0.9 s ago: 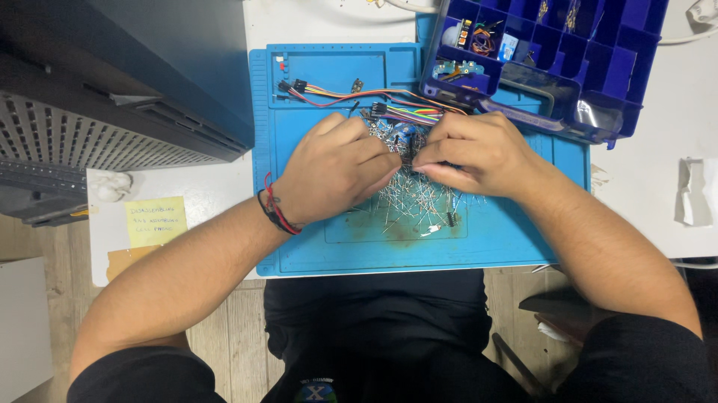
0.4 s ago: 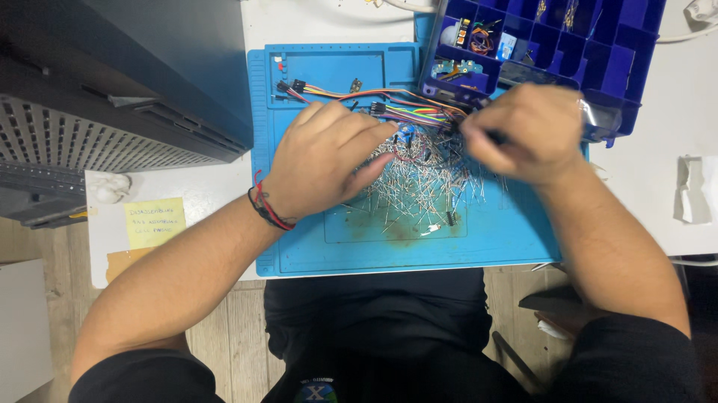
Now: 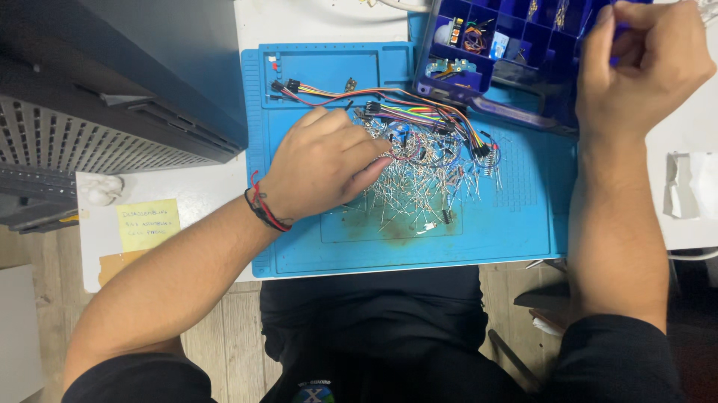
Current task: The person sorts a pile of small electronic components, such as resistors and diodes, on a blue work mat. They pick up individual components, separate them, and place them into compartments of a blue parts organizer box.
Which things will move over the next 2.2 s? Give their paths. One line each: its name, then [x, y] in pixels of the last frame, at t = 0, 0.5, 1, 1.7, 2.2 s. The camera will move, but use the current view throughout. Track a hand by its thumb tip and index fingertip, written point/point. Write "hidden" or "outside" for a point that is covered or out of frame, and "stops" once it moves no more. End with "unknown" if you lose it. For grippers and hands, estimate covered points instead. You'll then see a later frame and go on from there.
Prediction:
small reddish diode with wire leads: hidden hidden hidden [404, 153] [416, 142]
left hand: [390, 159]/[386, 149] [388, 160]/[385, 150] [361, 152]/[351, 160] [382, 158]/[389, 142] [405, 150]/[411, 146]
right hand: [616, 6]/[619, 25] [601, 8]/[623, 21] [462, 117]/[459, 111] [416, 149]/[432, 153] [426, 137]/[425, 138]

